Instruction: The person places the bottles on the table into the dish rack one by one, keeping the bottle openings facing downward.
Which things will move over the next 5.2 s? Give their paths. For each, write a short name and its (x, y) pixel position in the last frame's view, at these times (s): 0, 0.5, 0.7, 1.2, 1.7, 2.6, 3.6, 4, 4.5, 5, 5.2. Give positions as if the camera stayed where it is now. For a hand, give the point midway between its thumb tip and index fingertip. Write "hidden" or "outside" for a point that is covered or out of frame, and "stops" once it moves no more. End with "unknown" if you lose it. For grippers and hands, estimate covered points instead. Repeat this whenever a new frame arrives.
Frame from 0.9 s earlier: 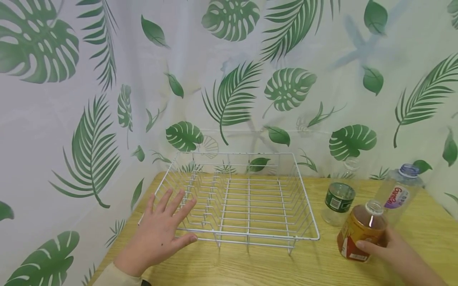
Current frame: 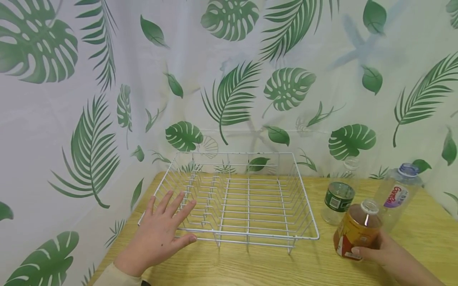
plastic bottle with red and gold label: (357, 230) (357, 231) (358, 230) (358, 230) (359, 227) (327, 224) (269, 243) (259, 248) stops
right hand: (350, 224) (350, 225) (351, 223) (351, 223) (352, 221) (325, 219) (283, 234) (272, 239) (272, 239) (273, 242) (273, 238)

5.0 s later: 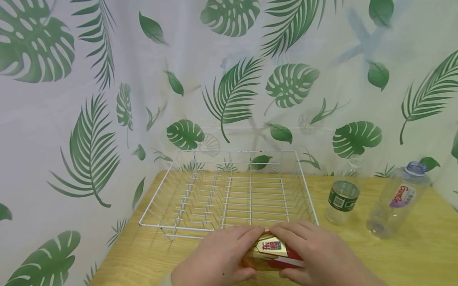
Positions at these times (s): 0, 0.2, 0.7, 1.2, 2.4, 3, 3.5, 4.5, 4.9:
plastic bottle with red and gold label: (262, 250) (263, 248) (271, 234) (284, 233) (286, 243) (289, 241) (296, 236) (307, 226) (306, 214)
left hand: (265, 241) (267, 240) (267, 230) (277, 231) (283, 241) (273, 231) (208, 199) (165, 199) (165, 199)
right hand: (275, 243) (275, 239) (296, 217) (297, 211) (289, 227) (293, 223) (301, 215) (313, 205) (310, 196)

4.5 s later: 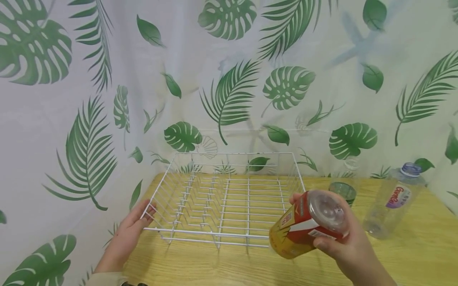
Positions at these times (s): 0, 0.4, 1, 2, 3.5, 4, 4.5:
plastic bottle with red and gold label: (305, 226) (302, 214) (287, 189) (237, 144) (208, 154) (206, 160) (206, 160)
right hand: (310, 206) (307, 197) (295, 175) (241, 130) (215, 140) (217, 144) (221, 142)

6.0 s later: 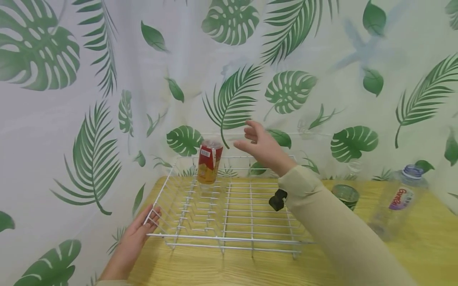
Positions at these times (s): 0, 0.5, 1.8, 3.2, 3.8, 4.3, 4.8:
clear plastic bottle with green label: (346, 195) (346, 195) (346, 195) (344, 197) (344, 196) (348, 193) (352, 186)
right hand: (247, 132) (279, 137) (364, 181) (339, 195) (337, 196) (340, 195) (343, 189)

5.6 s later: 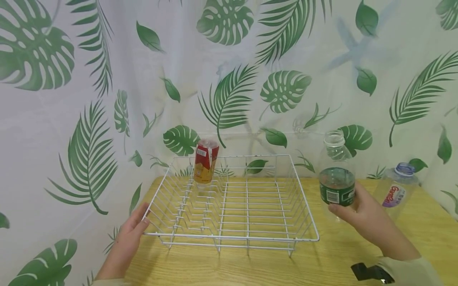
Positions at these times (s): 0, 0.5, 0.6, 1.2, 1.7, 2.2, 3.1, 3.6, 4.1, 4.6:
clear plastic bottle with green label: (337, 179) (315, 191) (310, 195) (281, 219) (267, 237) (261, 248) (260, 247) (259, 237) (274, 233) (279, 239)
left hand: (162, 202) (170, 198) (176, 197) (216, 205) (258, 233) (265, 240) (263, 240) (262, 232) (272, 231) (277, 238)
right hand: (329, 185) (317, 195) (314, 199) (295, 218) (285, 231) (276, 240) (275, 236) (299, 208) (300, 202) (293, 208)

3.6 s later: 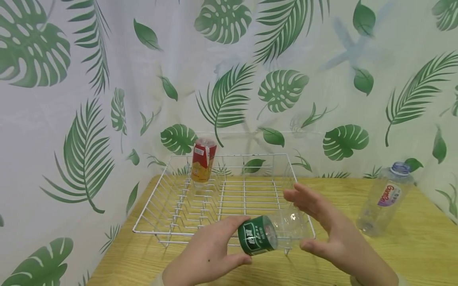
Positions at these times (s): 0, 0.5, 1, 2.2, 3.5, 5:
clear plastic bottle with green label: (256, 236) (271, 232) (275, 237) (277, 238) (284, 228) (289, 210)
left hand: (259, 231) (269, 230) (274, 236) (273, 234) (165, 193) (161, 200)
right hand: (296, 206) (297, 201) (289, 207) (284, 217) (290, 206) (297, 186)

